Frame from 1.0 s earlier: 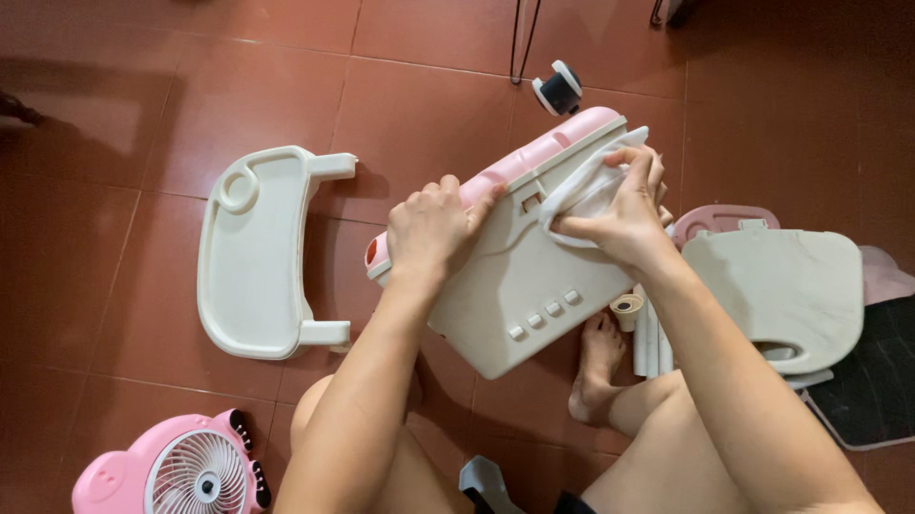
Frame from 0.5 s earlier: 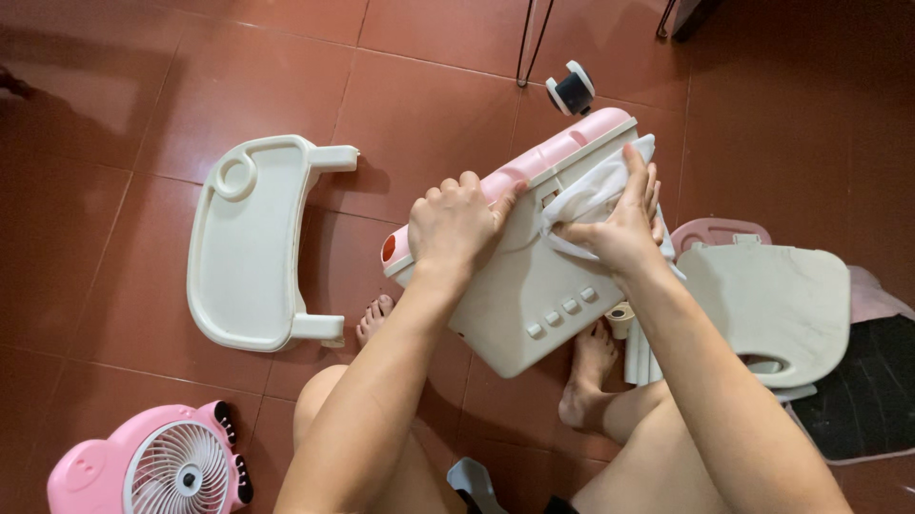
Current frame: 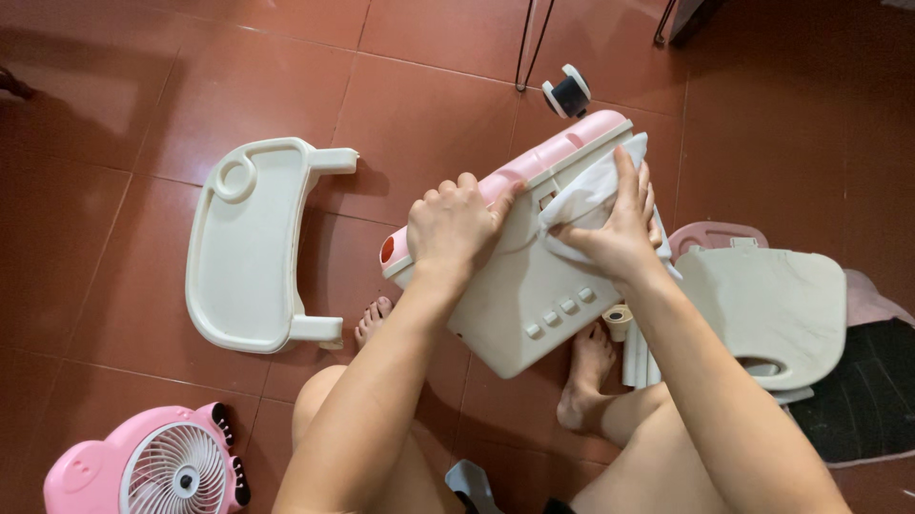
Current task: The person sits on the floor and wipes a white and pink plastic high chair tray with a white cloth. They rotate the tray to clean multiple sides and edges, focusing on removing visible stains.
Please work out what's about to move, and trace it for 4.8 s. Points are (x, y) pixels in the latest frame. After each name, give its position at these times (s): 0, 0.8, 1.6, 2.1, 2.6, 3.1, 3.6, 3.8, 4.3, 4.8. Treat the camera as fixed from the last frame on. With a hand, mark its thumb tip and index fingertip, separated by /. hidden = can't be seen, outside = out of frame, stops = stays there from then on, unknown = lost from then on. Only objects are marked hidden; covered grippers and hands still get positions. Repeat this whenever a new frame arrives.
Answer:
white and pink plastic high chair part: (525, 246) (531, 237) (540, 231) (537, 233) (549, 232) (551, 226) (561, 224) (555, 221) (555, 205) (566, 219)
white cloth: (589, 194) (618, 176) (591, 181) (600, 182) (593, 191) (593, 191) (599, 226) (591, 222) (591, 205) (678, 271)
right hand: (559, 233)/(629, 145) (588, 236)/(651, 136) (547, 261)/(632, 141) (564, 248)/(644, 129) (528, 277)/(611, 153) (525, 292)/(601, 162) (519, 320)/(580, 198) (507, 338)/(554, 210) (521, 305)/(550, 221) (671, 263)/(647, 244)

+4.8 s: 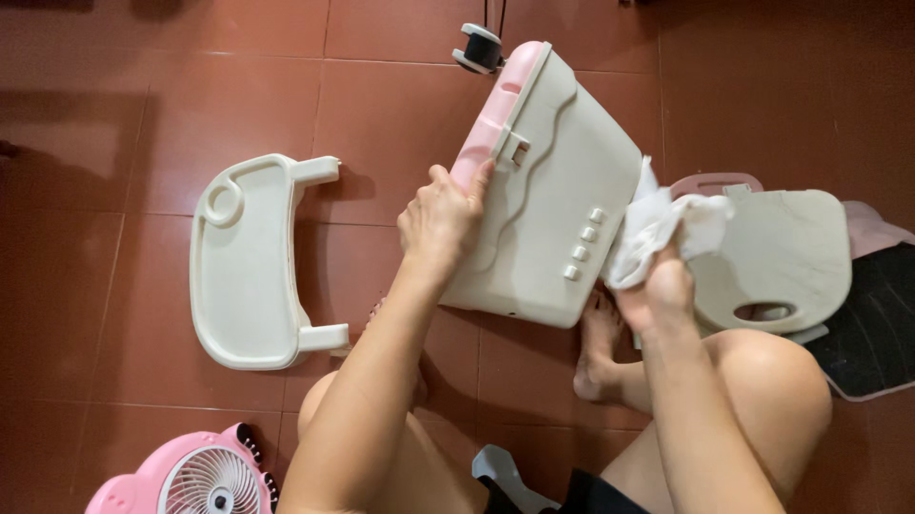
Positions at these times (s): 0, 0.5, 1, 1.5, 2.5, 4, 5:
white cloth: (658, 228) (596, 248) (601, 254) (594, 270) (599, 213) (626, 239) (595, 231)
right hand: (649, 222)/(625, 207) (584, 264)/(571, 245) (568, 262)/(575, 249) (565, 286)/(565, 259) (577, 229)/(573, 212) (607, 240)/(605, 224) (561, 244)/(578, 220)

